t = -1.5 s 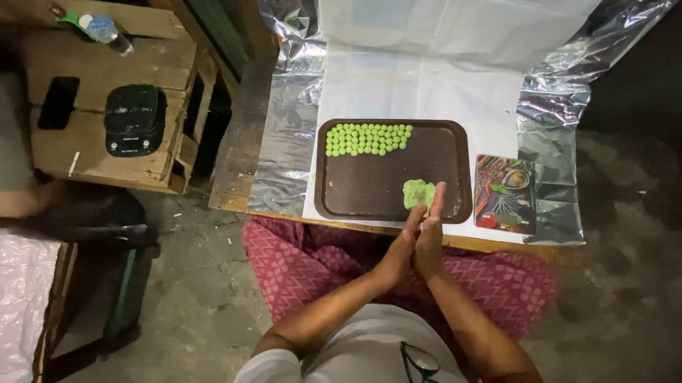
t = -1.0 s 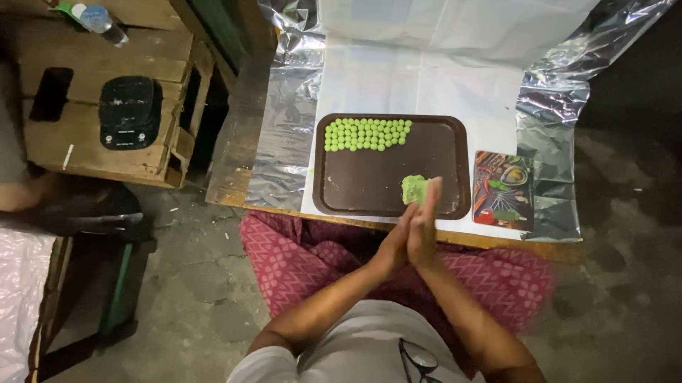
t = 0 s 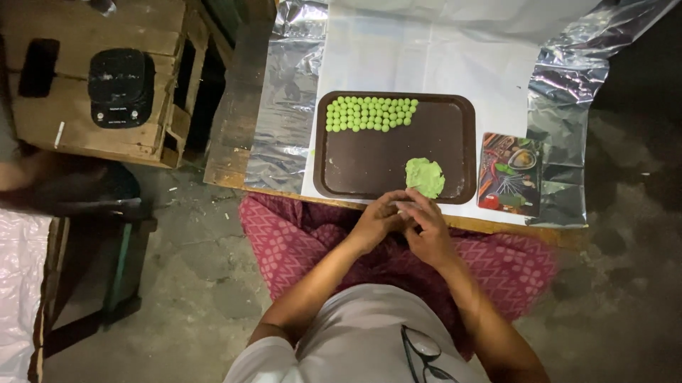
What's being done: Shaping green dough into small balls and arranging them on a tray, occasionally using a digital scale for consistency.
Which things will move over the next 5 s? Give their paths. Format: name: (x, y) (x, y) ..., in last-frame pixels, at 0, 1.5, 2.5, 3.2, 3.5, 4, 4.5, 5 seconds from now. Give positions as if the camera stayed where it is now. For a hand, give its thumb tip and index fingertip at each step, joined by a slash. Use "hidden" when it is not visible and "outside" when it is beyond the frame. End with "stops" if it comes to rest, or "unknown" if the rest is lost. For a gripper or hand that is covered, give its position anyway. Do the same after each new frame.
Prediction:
small green dough ball: hidden hidden hidden (408, 169) (396, 137) (389, 132) (394, 129) (394, 129)
left hand: (409, 215)/(409, 193) (404, 220)/(406, 202) (397, 229)/(399, 206) (360, 192)/(360, 187) (358, 194)/(360, 188) (360, 193)/(359, 188) (361, 189)/(361, 186) (406, 182)/(404, 163)
right hand: (406, 219)/(396, 205) (402, 223)/(398, 210) (399, 235)/(392, 221) (409, 178)/(414, 169) (396, 144)/(401, 138) (395, 140)/(398, 134) (430, 169)/(432, 169) (417, 174)/(418, 179)

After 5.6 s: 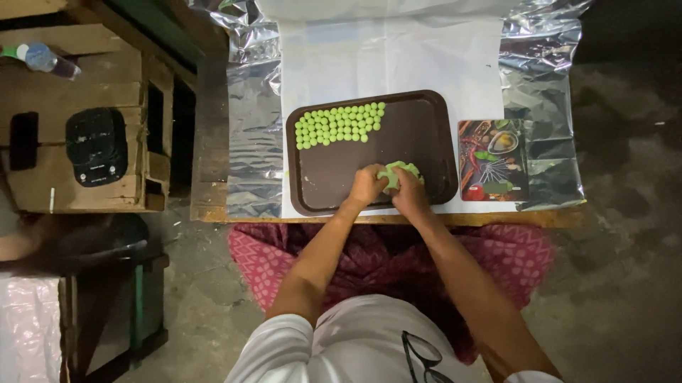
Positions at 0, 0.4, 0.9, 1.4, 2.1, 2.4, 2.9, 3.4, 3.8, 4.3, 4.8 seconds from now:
small piece of green dough: (385, 174) (374, 189) (376, 193) (379, 206) (379, 194) (400, 204) (482, 174) (475, 167) stops
left hand: (387, 180)/(386, 172) (373, 192)/(374, 182) (375, 196)/(374, 191) (378, 207)/(380, 205) (377, 196)/(375, 193) (403, 208)/(402, 202) (370, 210)/(370, 201) (355, 216)/(355, 209) stops
right hand: (388, 191)/(393, 169) (387, 188)/(398, 165) (380, 206)/(384, 183) (382, 207)/(382, 205) (412, 175)/(409, 168) (406, 207)/(405, 204) (494, 168)/(494, 166) (551, 190)/(553, 182) (529, 186)/(528, 178) (528, 196)/(521, 185) (532, 195)/(526, 183)

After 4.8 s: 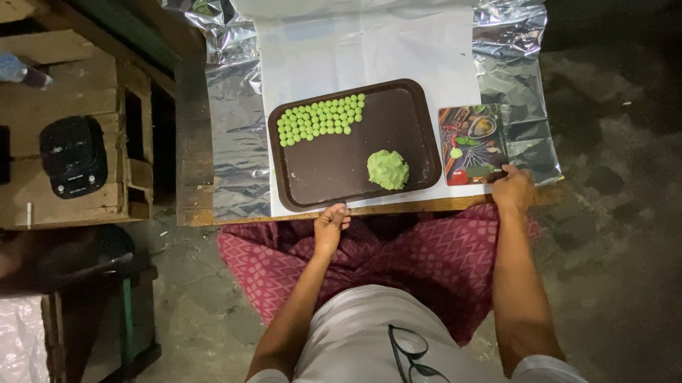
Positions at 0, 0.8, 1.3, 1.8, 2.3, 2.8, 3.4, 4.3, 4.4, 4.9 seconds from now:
small piece of green dough: (456, 152) (456, 152) (456, 157) (368, 210) (366, 213) (365, 218) (371, 222) (427, 179) (432, 174) (457, 155)
left hand: (343, 211)/(343, 205) (343, 211)/(344, 205) (342, 212)/(344, 207) (360, 207)/(366, 205) (365, 213)/(371, 213) (359, 210)/(368, 211) (367, 219)/(375, 221) (375, 213)/(382, 226) (372, 212)/(379, 226) (350, 213)/(355, 208)
right hand: (511, 177)/(505, 166) (480, 167)/(481, 153) (460, 163)/(457, 159) (371, 216)/(369, 203) (368, 211)/(368, 212) (365, 219)/(362, 211) (370, 226)/(370, 210) (370, 216)/(374, 217) (372, 214)/(372, 217) (455, 155)/(459, 151)

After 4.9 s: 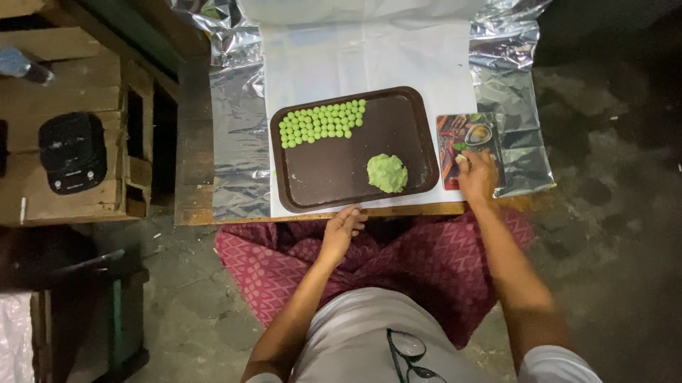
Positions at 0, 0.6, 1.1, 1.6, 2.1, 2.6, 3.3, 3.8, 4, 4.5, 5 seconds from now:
small piece of green dough: (460, 159) (452, 158) (452, 158) (452, 158) (456, 160) (368, 216) stops
left hand: (355, 213)/(360, 209) (361, 213)/(366, 210) (361, 216)/(366, 212) (362, 218)/(367, 214) (362, 217)/(366, 213) (366, 215)/(369, 210) (371, 218)/(374, 211) (360, 215)/(367, 215) (361, 217)/(371, 221) (360, 212)/(370, 209) (369, 218)/(374, 227)
right hand: (458, 159)/(463, 155) (536, 179)/(537, 172) (537, 178)/(540, 172) (535, 176)/(537, 171) (457, 164)/(457, 155) (374, 214)/(375, 209) (371, 222)/(374, 214) (365, 224)/(371, 211) (370, 216)/(368, 211) (364, 214)/(361, 208) (367, 228)/(374, 221)

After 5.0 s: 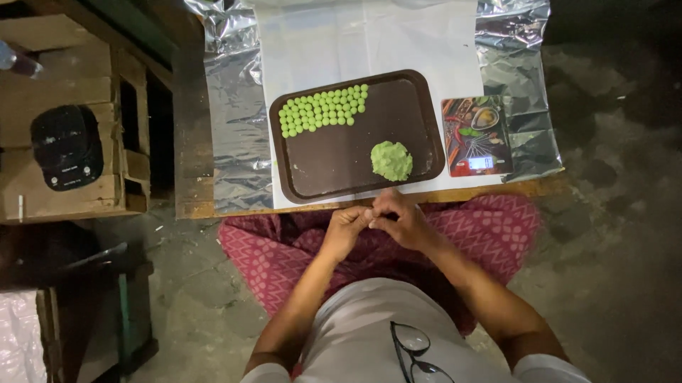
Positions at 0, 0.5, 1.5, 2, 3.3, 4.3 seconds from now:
left hand: (370, 210)/(376, 219) (365, 204)/(376, 211) (366, 205)/(383, 219) (370, 197)/(390, 210) (371, 198)/(383, 206) (370, 200)/(381, 205)
right hand: (368, 220)/(376, 213) (375, 214)/(367, 203) (375, 216)/(368, 212) (375, 209)/(377, 208) (378, 207)/(375, 203) (370, 211)/(369, 194)

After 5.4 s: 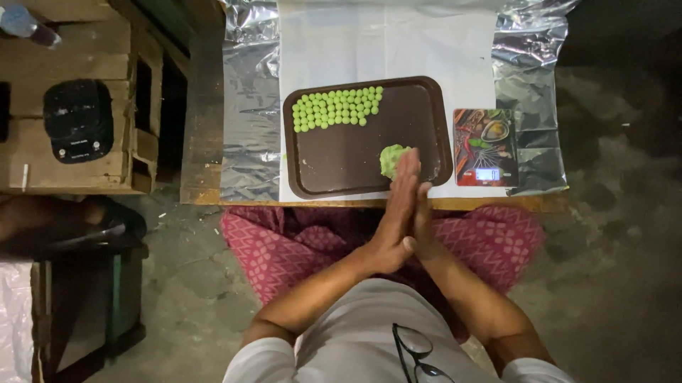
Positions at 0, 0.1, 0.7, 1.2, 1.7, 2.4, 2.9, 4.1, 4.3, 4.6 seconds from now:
left hand: (411, 240)/(411, 168) (408, 230)/(409, 164) (417, 232)/(411, 172) (424, 256)/(419, 187) (429, 282)/(430, 194) (413, 238)/(405, 177) (403, 222)/(401, 180) (385, 193)/(381, 164) (404, 207)/(398, 163) (401, 203)/(395, 168)
right hand: (426, 193)/(416, 158) (403, 213)/(405, 185) (438, 199)/(404, 191) (442, 192)/(401, 189) (434, 188)/(405, 171) (431, 196)/(404, 209) (430, 199)/(418, 171) (399, 210)/(393, 184) (422, 188)/(414, 151) (419, 192)/(396, 175)

